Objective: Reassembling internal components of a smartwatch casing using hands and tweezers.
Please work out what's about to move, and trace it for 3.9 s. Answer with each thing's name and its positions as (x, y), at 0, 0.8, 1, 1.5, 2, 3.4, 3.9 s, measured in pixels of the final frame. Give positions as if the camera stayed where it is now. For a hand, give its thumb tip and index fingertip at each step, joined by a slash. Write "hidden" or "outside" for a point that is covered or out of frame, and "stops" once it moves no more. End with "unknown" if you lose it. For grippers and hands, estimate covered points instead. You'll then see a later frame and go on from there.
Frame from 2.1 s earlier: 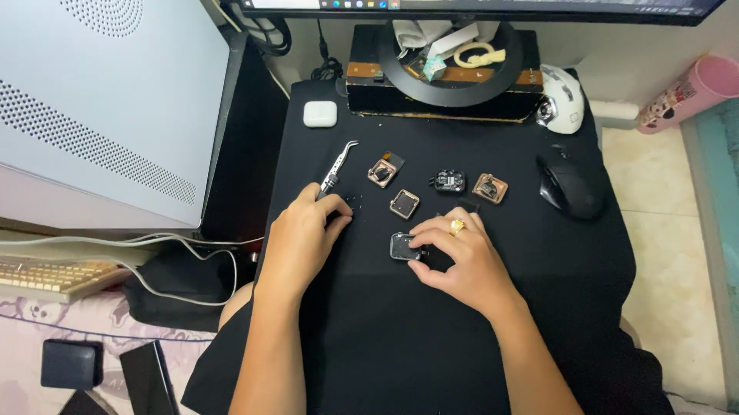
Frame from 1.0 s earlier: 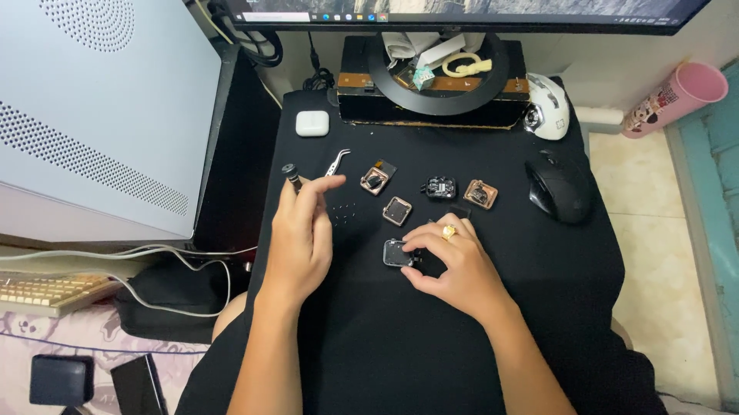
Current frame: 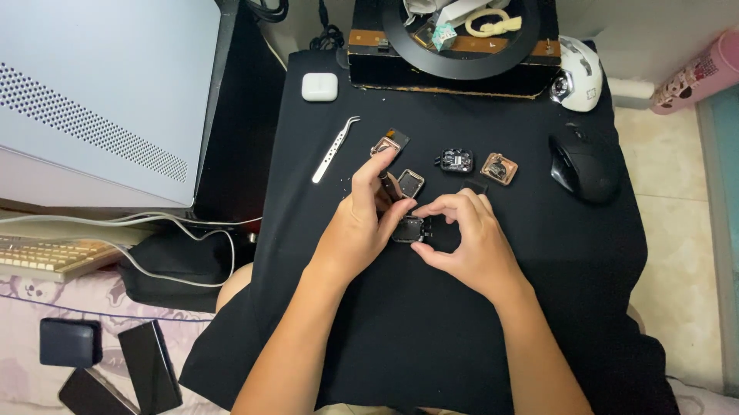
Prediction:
dark precision screwdriver: (391, 189) (400, 190) (403, 191) (391, 185) (412, 200) stops
left hand: (411, 200)/(390, 147) (416, 203)/(408, 154) (420, 203)/(410, 154) (413, 192)/(389, 141) (415, 210)/(429, 170) (411, 213)/(424, 165) (417, 213)/(429, 167)
right hand: (421, 245)/(431, 212) (415, 244)/(414, 233) (415, 244)/(414, 233) (416, 242)/(417, 234) stops

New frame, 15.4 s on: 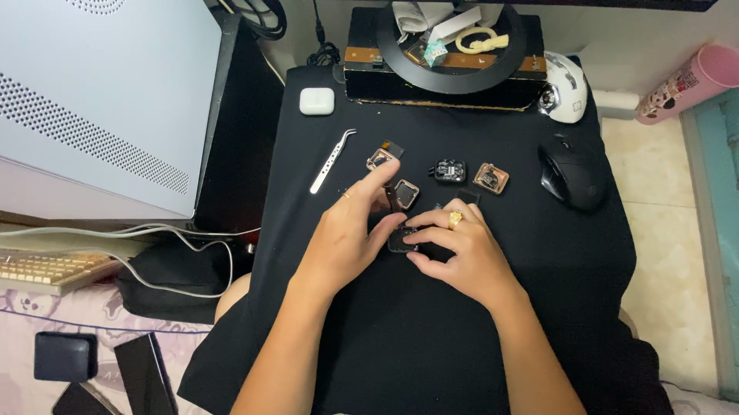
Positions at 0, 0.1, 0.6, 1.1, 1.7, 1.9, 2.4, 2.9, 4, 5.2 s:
dark precision screwdriver: (393, 201) (379, 191) (297, 163) (278, 164) (386, 195) (387, 194) (396, 197) (409, 206) stops
left hand: (397, 218)/(391, 160) (387, 207)/(370, 148) (316, 167)/(302, 151) (304, 163)/(287, 148) (391, 205)/(375, 149) (394, 210)/(380, 154) (399, 216)/(397, 162) (404, 223)/(413, 175) stops

